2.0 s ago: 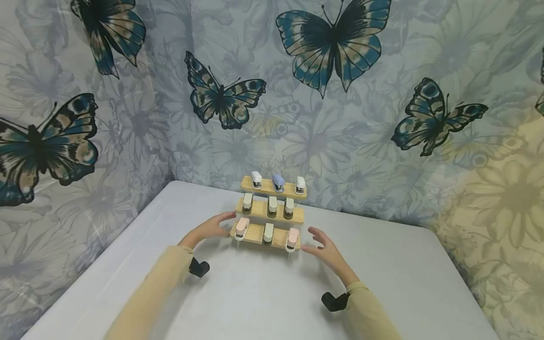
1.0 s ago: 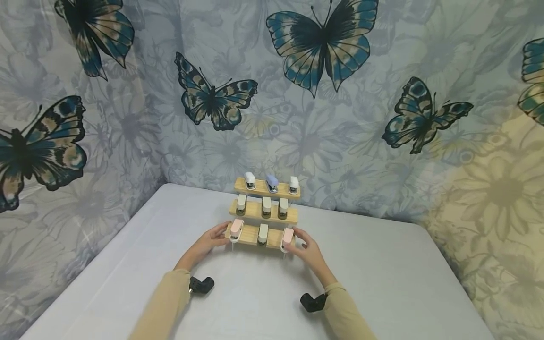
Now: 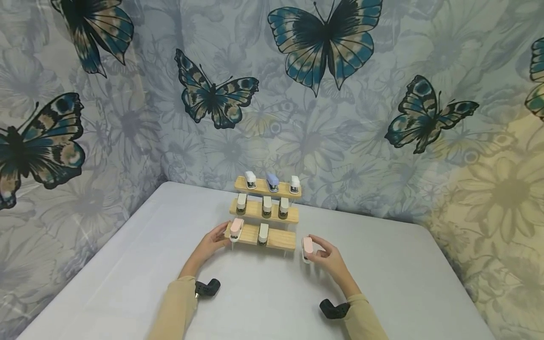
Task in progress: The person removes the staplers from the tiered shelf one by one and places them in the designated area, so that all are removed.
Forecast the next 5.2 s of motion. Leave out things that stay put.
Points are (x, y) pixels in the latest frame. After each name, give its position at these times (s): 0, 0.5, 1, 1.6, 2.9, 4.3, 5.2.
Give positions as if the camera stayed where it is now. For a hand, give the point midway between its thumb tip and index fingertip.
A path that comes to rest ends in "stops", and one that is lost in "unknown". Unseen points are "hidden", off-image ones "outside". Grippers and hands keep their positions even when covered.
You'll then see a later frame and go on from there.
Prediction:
pink stapler: (308, 248) (312, 255) (314, 258) stops
right hand: (316, 246) (321, 252) (323, 256) (323, 260) (305, 242) (274, 232) (273, 235)

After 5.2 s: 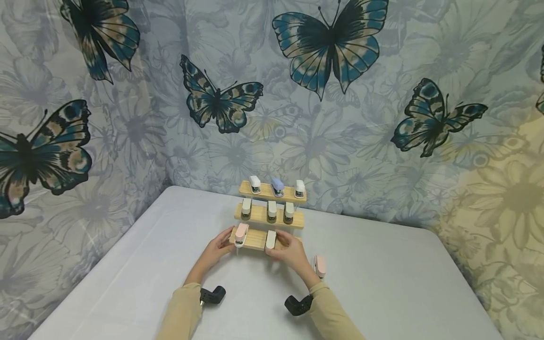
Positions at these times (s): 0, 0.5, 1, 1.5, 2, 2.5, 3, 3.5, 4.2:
pale green stapler: (270, 241) (279, 245) (299, 249) (325, 253) (341, 262) (347, 270) (343, 272) stops
right hand: (278, 240) (287, 244) (309, 249) (336, 255) (353, 264) (357, 271) (353, 272) (355, 274) (357, 259)

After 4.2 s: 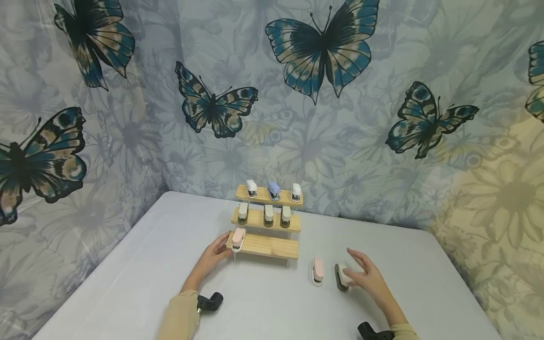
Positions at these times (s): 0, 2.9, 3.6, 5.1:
pink stapler: (238, 239) hidden (241, 241) (270, 257)

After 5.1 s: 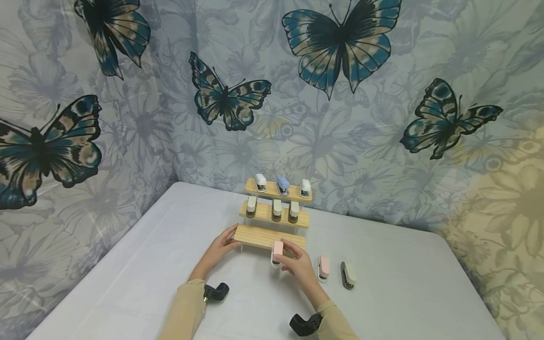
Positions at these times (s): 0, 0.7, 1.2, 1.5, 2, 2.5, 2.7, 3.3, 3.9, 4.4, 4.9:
pink stapler: (277, 252) (308, 259) (341, 263) (356, 265) (374, 273) (376, 278) stops
right hand: (287, 249) (319, 255) (354, 260) (369, 263) (385, 268) (386, 275) (386, 276) (387, 277) (391, 260) (361, 247) (330, 233)

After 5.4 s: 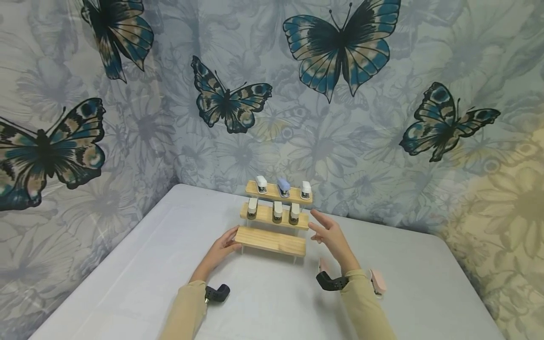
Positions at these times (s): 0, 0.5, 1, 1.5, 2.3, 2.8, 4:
pale green stapler: (294, 213) (294, 213) (294, 213) (293, 213) (297, 216) (298, 218) (305, 238)
right hand: (320, 220) (312, 218) (306, 216) (307, 213) (309, 218) (310, 216) (316, 238)

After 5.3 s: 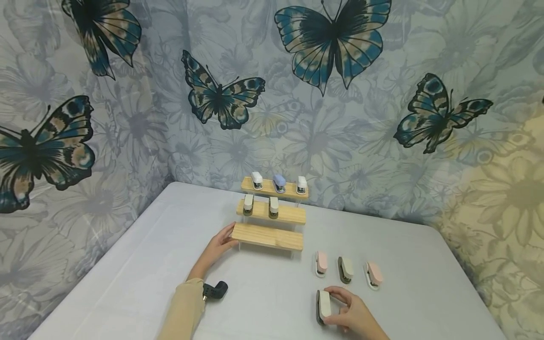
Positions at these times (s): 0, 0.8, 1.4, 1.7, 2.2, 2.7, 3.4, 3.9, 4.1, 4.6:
pale green stapler: (274, 207) (274, 207) (274, 207) (274, 207) (273, 207) (274, 207) (278, 209) (284, 215) (290, 217) (310, 239)
right hand: (334, 304) (334, 294) (322, 238) (303, 216) (283, 205) (282, 204) (287, 207) (294, 213) (300, 217) (323, 240)

